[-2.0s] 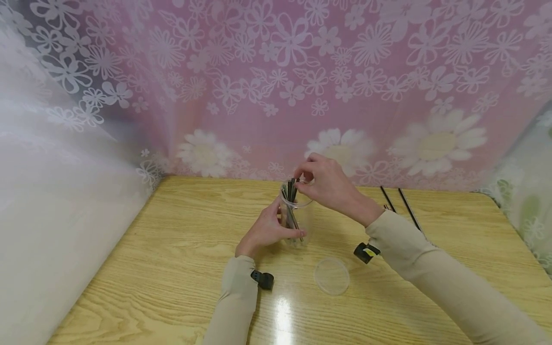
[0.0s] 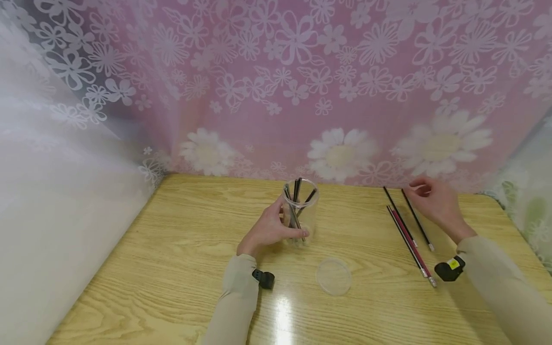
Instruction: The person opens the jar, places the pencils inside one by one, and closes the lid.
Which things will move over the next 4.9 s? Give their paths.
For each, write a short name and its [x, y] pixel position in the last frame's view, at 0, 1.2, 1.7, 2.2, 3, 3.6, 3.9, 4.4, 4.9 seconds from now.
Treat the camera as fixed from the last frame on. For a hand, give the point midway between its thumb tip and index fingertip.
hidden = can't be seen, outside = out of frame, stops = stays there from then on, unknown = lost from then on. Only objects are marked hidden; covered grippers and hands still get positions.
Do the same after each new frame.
navy pencil with white stripes: [417, 219] [421, 229] [432, 234] [429, 220] [421, 172] [398, 150] [376, 145] [342, 158] [324, 175]
right hand: [411, 188] [413, 203] [423, 201] [430, 183] [450, 144] [431, 127] [409, 118] [364, 128] [339, 144]

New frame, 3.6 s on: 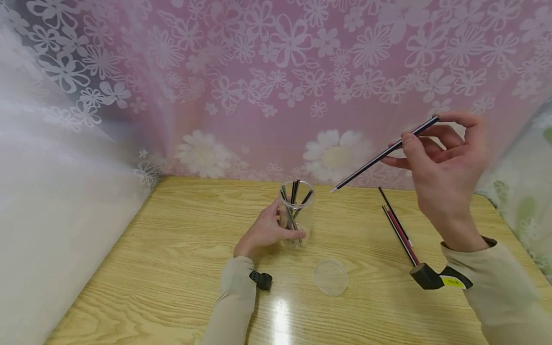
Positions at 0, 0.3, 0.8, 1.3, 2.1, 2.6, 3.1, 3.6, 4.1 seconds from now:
navy pencil with white stripes: [386, 153] [365, 147] [334, 159] [318, 176] [305, 192] [298, 201] [295, 206] stops
right hand: [423, 129] [401, 119] [357, 129] [333, 146] [314, 165] [309, 174] [304, 182] [301, 187] [300, 189]

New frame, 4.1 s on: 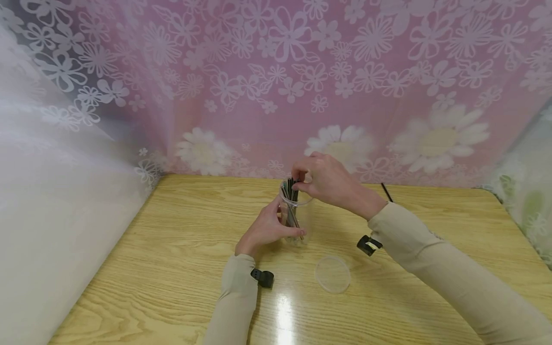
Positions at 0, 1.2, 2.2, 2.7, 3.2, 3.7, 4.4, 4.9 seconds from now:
black pencil with pale stripes: [387, 194] [387, 194] [387, 194] [387, 194] [387, 194] [399, 214] [412, 223] [418, 220]
right hand: [301, 186] [320, 187] [393, 187] [402, 190] [395, 187] [392, 191] [401, 196] [410, 184]

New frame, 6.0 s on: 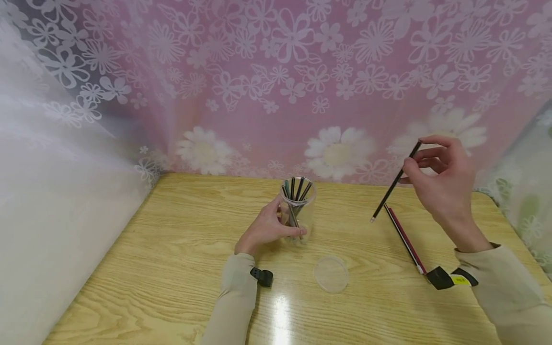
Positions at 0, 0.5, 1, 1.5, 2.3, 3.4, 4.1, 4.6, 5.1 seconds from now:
black pencil with pale stripes: [396, 181] [390, 165] [374, 155] [345, 156] [323, 170] [311, 193] [305, 203] stops
right hand: [416, 152] [427, 138] [413, 127] [377, 127] [341, 137] [317, 167] [313, 178] [311, 183] [312, 184]

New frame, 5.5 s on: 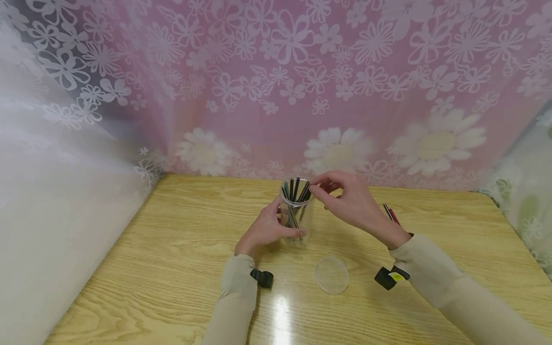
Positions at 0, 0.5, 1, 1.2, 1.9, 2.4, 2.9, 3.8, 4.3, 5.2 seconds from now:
red pencil: [395, 217] [395, 217] [395, 217] [395, 217] [395, 217] [410, 247] [413, 249] [418, 233] [416, 217] [404, 183]
right hand: [316, 188] [337, 190] [373, 192] [386, 195] [402, 215] [401, 220] [403, 223] [410, 201] [420, 182] [424, 150]

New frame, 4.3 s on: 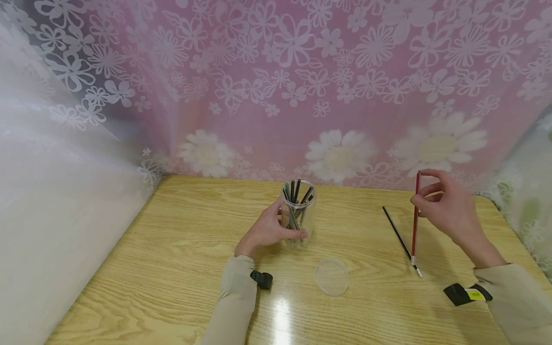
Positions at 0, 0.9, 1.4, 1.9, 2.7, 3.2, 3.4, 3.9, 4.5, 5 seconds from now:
red pencil: [416, 218] [403, 184] [390, 163] [372, 149] [333, 155] [310, 167] [307, 174] [305, 186] [308, 194] [308, 202]
right hand: [420, 184] [424, 152] [416, 132] [403, 117] [355, 122] [318, 133] [308, 141] [304, 160] [309, 171] [308, 182]

